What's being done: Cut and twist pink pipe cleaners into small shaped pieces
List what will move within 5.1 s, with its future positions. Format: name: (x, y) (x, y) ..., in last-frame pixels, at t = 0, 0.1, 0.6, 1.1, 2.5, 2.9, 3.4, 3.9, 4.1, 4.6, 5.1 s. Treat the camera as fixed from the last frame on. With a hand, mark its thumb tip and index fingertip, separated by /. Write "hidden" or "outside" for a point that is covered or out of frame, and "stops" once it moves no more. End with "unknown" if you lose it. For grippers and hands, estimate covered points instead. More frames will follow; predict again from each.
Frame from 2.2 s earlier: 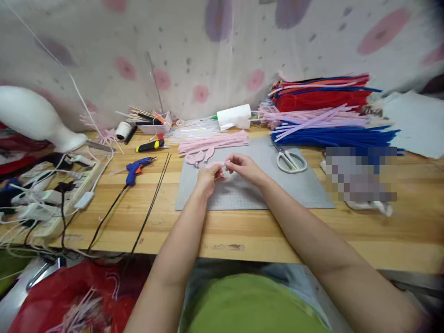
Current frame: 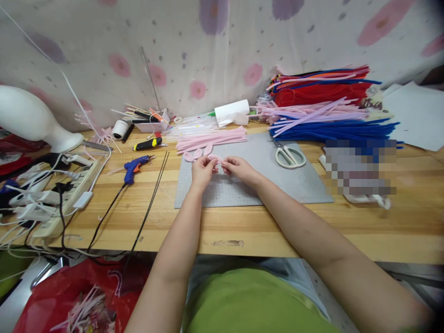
left hand: (219, 158)/(217, 161) (219, 158)/(217, 160) (219, 161)/(218, 162) (219, 160)/(217, 161) (218, 162)/(215, 165) (220, 161)/(219, 162) (222, 161)/(221, 163) (221, 163)/(221, 163) (224, 162)/(223, 163) (228, 163)/(224, 165) (222, 159)/(220, 162)
right hand: (219, 163)/(223, 169) (219, 163)/(224, 169) (218, 170)/(221, 174) (217, 167)/(222, 170) (219, 164)/(222, 167) (218, 164)/(222, 167) (223, 163)/(225, 166) (220, 162)/(224, 167) (221, 161)/(226, 167) (222, 163)/(225, 157) (222, 158)/(226, 154)

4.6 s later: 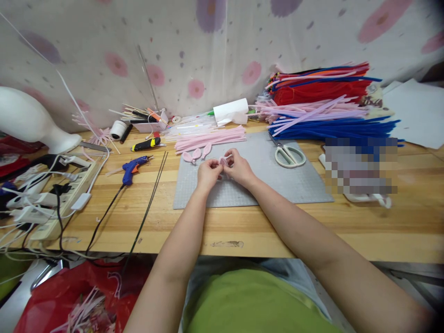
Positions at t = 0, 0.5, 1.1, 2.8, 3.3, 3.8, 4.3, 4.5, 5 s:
left hand: (226, 163)/(223, 165) (221, 159)/(218, 162) (220, 161)/(218, 164) (222, 158)/(223, 163) (216, 155)/(213, 156) (219, 159)/(218, 158) (221, 162)/(218, 164) (221, 161)/(218, 164) (220, 162)/(220, 162)
right hand: (221, 163)/(224, 157) (220, 158)/(225, 154) (219, 159)/(226, 155) (223, 164)/(226, 158) (219, 163)/(221, 166) stops

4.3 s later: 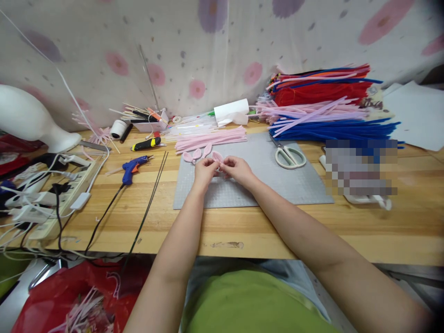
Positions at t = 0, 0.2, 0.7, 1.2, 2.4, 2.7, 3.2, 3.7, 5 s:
left hand: (222, 162)/(218, 164) (222, 161)/(219, 164) (221, 162)/(221, 162) (222, 164)/(222, 163) (222, 158)/(221, 158) (221, 158)/(220, 159) (222, 161)/(222, 164) (217, 156)/(217, 158) (216, 154)/(218, 154)

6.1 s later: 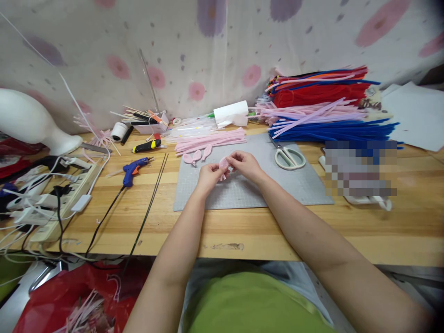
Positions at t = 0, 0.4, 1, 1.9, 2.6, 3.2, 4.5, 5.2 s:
left hand: (231, 166)/(227, 168) (232, 168)/(229, 171) (234, 170)/(230, 172) (230, 161)/(228, 165) (223, 157)/(223, 162) (224, 160)/(226, 165) (229, 162)/(230, 166) (227, 166)/(228, 169)

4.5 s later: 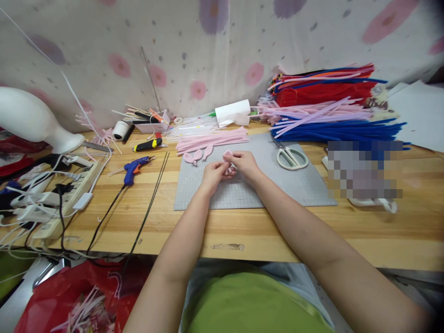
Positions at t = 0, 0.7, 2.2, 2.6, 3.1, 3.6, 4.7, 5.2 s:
pink pipe cleaner petal: (228, 159) (228, 160) (221, 160) (221, 160) stops
left hand: (231, 162)/(231, 165) (229, 165)/(229, 169) (221, 156)/(221, 159) (223, 158)/(223, 161) (220, 156)/(219, 155) (212, 156)/(212, 155) (217, 155)/(216, 158) (218, 152)/(218, 157)
right hand: (223, 156)/(226, 163) (226, 153)/(227, 161) (222, 163)/(226, 170) (222, 165)/(226, 170) (223, 168)/(225, 171) (223, 161)/(224, 165) (219, 161)/(223, 168) (222, 164)/(225, 170)

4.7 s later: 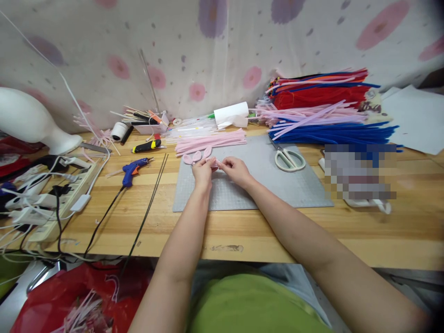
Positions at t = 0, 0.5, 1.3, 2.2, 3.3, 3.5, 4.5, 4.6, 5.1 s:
pink pipe cleaner petal: (215, 164) (218, 165) (222, 163) (226, 159) (224, 165) (223, 165) (226, 159) (226, 160) (226, 163)
left hand: (216, 157)/(215, 160) (217, 154)/(217, 159) (228, 157)/(225, 159) (227, 153)/(227, 154) (223, 161)/(224, 161) (224, 161)/(224, 162) (231, 163)/(229, 166) (231, 163)/(229, 167) (233, 168)/(232, 173)
right hand: (217, 163)/(222, 170) (220, 165)/(224, 171) (224, 163)/(227, 170) (229, 158)/(229, 162) (228, 162)/(227, 164) (227, 164)/(226, 166) (224, 156)/(224, 160) stops

